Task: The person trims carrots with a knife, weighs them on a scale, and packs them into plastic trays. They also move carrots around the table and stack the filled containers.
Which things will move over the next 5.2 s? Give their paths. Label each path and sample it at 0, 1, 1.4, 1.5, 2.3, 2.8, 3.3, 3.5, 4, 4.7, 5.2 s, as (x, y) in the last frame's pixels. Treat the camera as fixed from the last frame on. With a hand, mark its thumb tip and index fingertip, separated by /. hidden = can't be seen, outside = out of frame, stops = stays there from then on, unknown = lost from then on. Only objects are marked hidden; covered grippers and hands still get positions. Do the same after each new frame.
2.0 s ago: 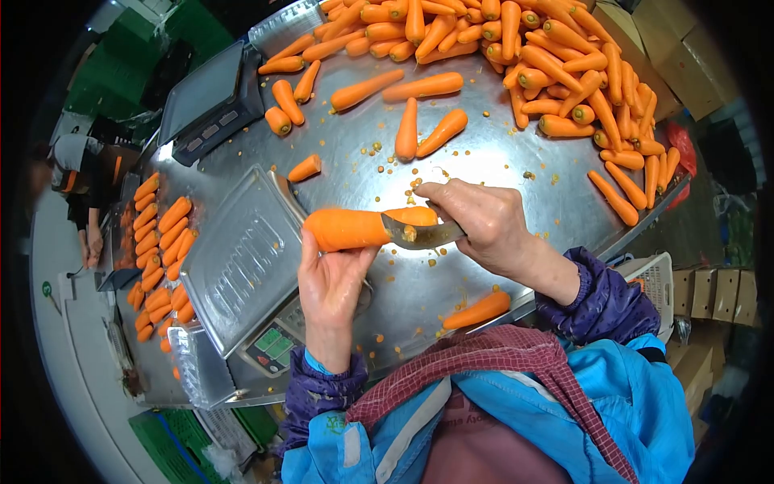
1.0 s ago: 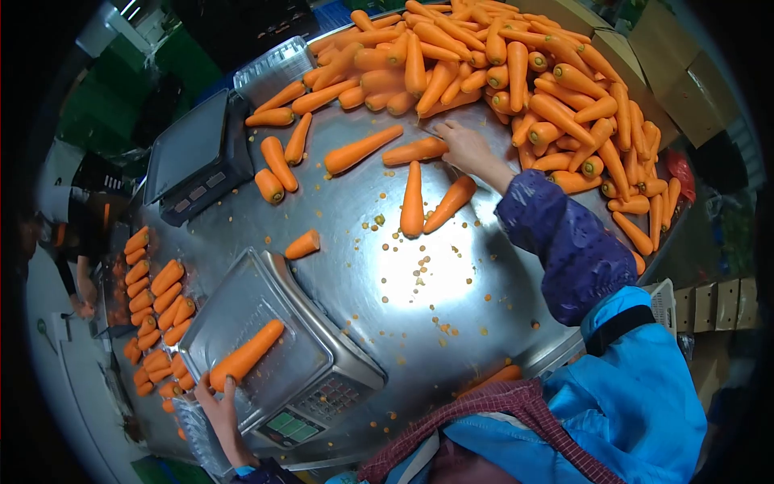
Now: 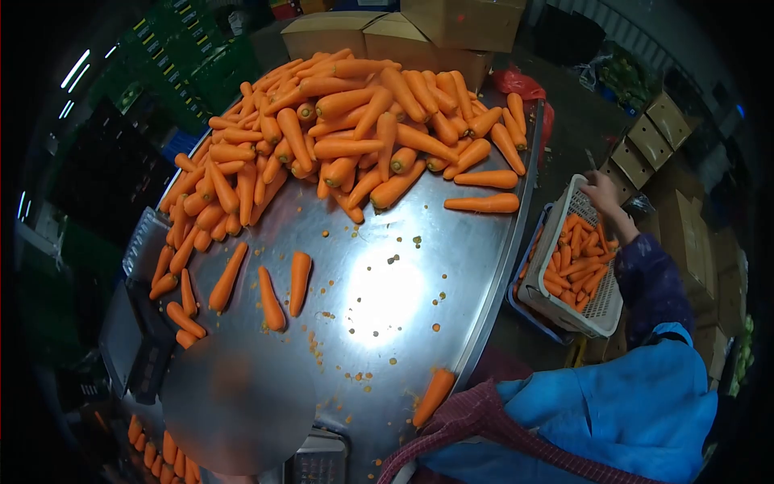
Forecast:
curved knife: (596, 173) (553, 155) (563, 162) (533, 156) (512, 148) (471, 228) (583, 236) (573, 194) (524, 166) (431, 275) (393, 339)
large pointed carrot: (484, 123) (484, 123) (484, 123) (484, 123) (470, 125) (413, 220) (578, 199) hidden hidden hidden hidden
thick blunt carrot: (508, 149) (508, 149) (508, 149) (508, 149) (508, 149) (508, 149) (508, 149) (508, 149) (500, 146) (373, 326) (346, 394)
left hand: (230, 439)/(210, 433) (265, 397)/(251, 388) (283, 385)/(270, 374) (287, 384)/(273, 374) (320, 364)/(309, 348) (385, 358)/(378, 341) (410, 347)/(405, 334) (420, 334)/(414, 323) (419, 320)/(409, 313) (407, 339)/(359, 309) (375, 408)/(320, 379)
right hand: (577, 185)/(582, 176) (542, 129)/(537, 138) (546, 143)/(545, 148) (515, 138)/(517, 144) (512, 130)/(485, 139) (467, 214)/(439, 243) (588, 199)/(574, 205) (557, 182)/(556, 181) (507, 160)/(509, 152) (422, 312)/(397, 295) (364, 319)/(342, 314)

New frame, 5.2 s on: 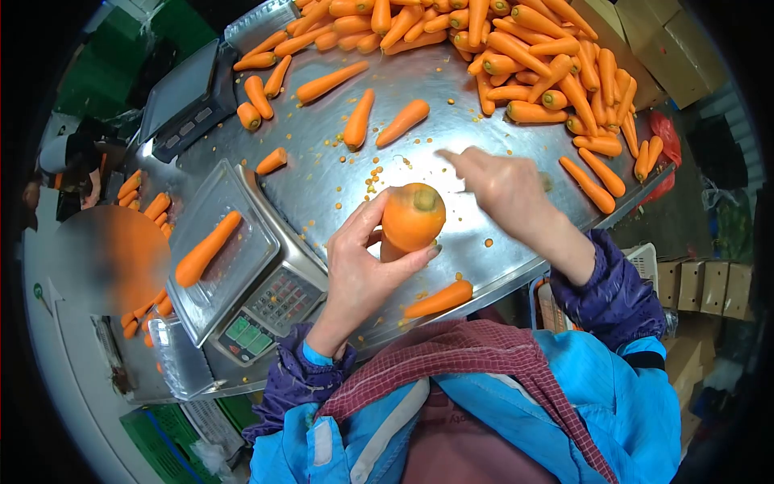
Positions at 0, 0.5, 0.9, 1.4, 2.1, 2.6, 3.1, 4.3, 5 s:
curved knife: (491, 204) (414, 231) (425, 223) (441, 212) (325, 213) (176, 256) (214, 153) (209, 141) (226, 127)
long tapered carrot: (207, 249) (207, 249) (207, 249) (207, 249) (207, 249) (207, 249) (207, 249) (177, 181) (186, 176)
thick blunt carrot: (411, 221) (350, 207) (358, 217) (331, 212) (275, 230) (228, 257) (199, 276) (185, 193) (193, 186)
clear plastic tray: (214, 254) (214, 254) (214, 254) (214, 254) (214, 254) (214, 254) (214, 254) (182, 188) (190, 182)
left hand: (432, 253)/(402, 188) (305, 198)/(336, 186) (310, 209)/(343, 193) (283, 209)/(291, 178) (253, 259)/(256, 237) (196, 327)/(191, 316) (169, 340)/(166, 330) (162, 218)/(159, 214) (135, 287)/(130, 276)
right hand: (474, 171)/(460, 152) (430, 211)/(412, 188) (441, 175)/(430, 158) (389, 239)/(382, 229) (304, 245)/(285, 217) (183, 262)/(179, 247) (207, 181)/(215, 172) (206, 158)/(211, 149) (210, 144)/(215, 138)

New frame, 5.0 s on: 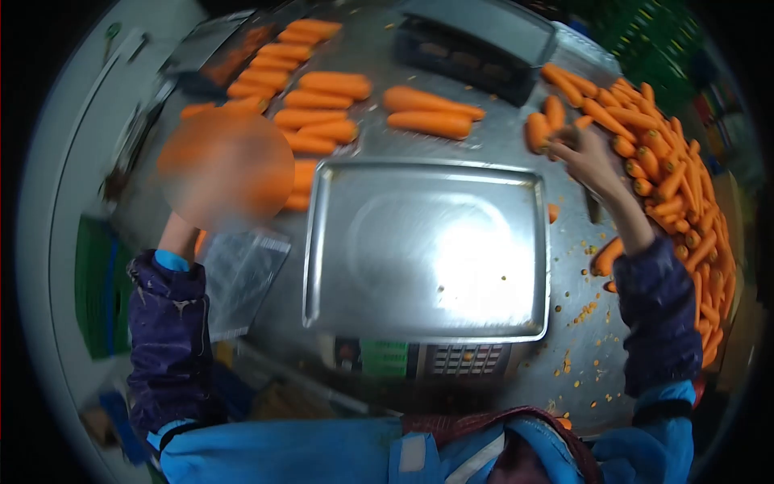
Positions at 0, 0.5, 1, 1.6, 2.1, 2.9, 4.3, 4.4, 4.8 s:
curved knife: (583, 163) (629, 330) (591, 425) (640, 417) (667, 410) (664, 343) (665, 405) (659, 407) (664, 394)
thick smooth carrot: hidden hidden (704, 386) (696, 358) (698, 394) (682, 400) (667, 414) (661, 415) (662, 418)
thick green-topped carrot: (671, 345) (671, 345) (671, 345) (671, 345) (671, 345) (663, 340) (662, 384) stops
clear plastic tray: (242, 281) (232, 276) hidden hidden hidden hidden (428, 241) stops
left hand: (273, 165)/(272, 139) (220, 313)/(219, 300) (392, 300)/(393, 286) (615, 362)/(616, 350) (647, 383)/(657, 378) (654, 377)/(648, 367) (638, 418)/(662, 366) (632, 415)/(660, 363) (635, 417)/(666, 368)
right hand: (551, 149)/(550, 144) (612, 319)/(609, 308) (587, 419)/(574, 422) (678, 367)/(684, 366) (663, 409)/(660, 395) (659, 345)/(669, 333) (667, 404)/(681, 392) (665, 405)/(677, 392) (667, 396)/(674, 385)

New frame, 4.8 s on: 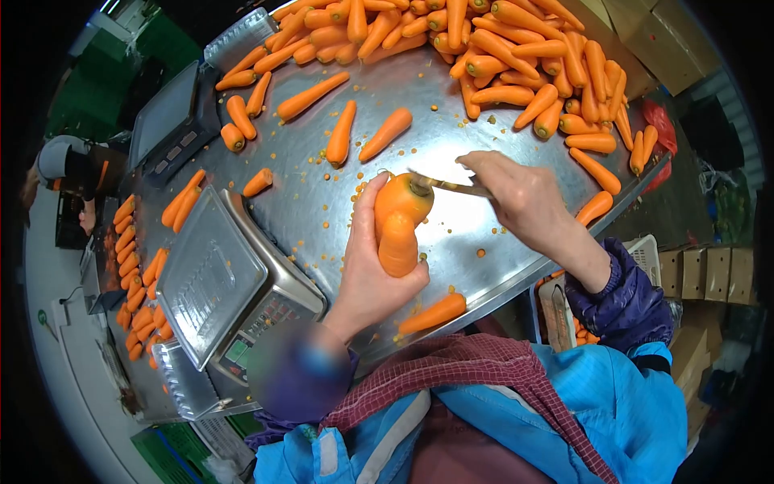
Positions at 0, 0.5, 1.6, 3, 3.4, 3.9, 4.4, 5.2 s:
curved knife: (466, 189) (514, 131) (404, 223) (370, 236) (283, 246) (227, 255) (190, 193) (239, 92)
thick smooth carrot: (398, 244) (412, 246) (379, 253) (185, 298) (186, 302) (190, 295) (158, 229) (181, 190)
thick green-topped carrot: (405, 202) (430, 214) (332, 226) (203, 308) (203, 308) (202, 309) (166, 247) (183, 204)
clear plastic tray: (206, 276) (206, 276) (206, 276) (206, 276) (206, 276) (210, 290) (170, 234) (185, 198)
left hand: (419, 261)/(384, 178) (450, 271)/(422, 180) (305, 220)/(342, 201) (181, 313)/(155, 284) (165, 349)/(151, 331) (188, 337)/(181, 325) (150, 273)/(144, 263) (157, 228)/(156, 221)
right hand: (483, 185)/(470, 165) (513, 143)/(506, 128) (408, 193)/(390, 170) (359, 246)/(353, 246) (274, 259)/(275, 257) (219, 272)/(226, 256) (187, 214)/(194, 203) (229, 104)/(233, 96)

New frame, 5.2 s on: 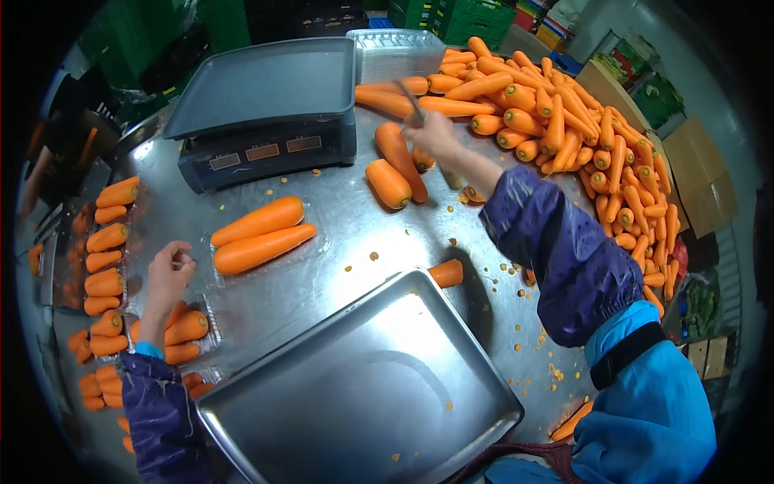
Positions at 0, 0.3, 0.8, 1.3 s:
curved knife: (426, 127) (403, 103) (520, 176) (604, 319)
long carrot: (455, 108) (459, 108) (462, 134) (556, 284)
left hand: (191, 266)/(188, 251) (193, 273)/(191, 259) (153, 424)/(142, 406) outside
right hand: (402, 133)/(406, 125) (397, 115)/(404, 96) (502, 138)/(482, 158) (608, 285)/(572, 314)

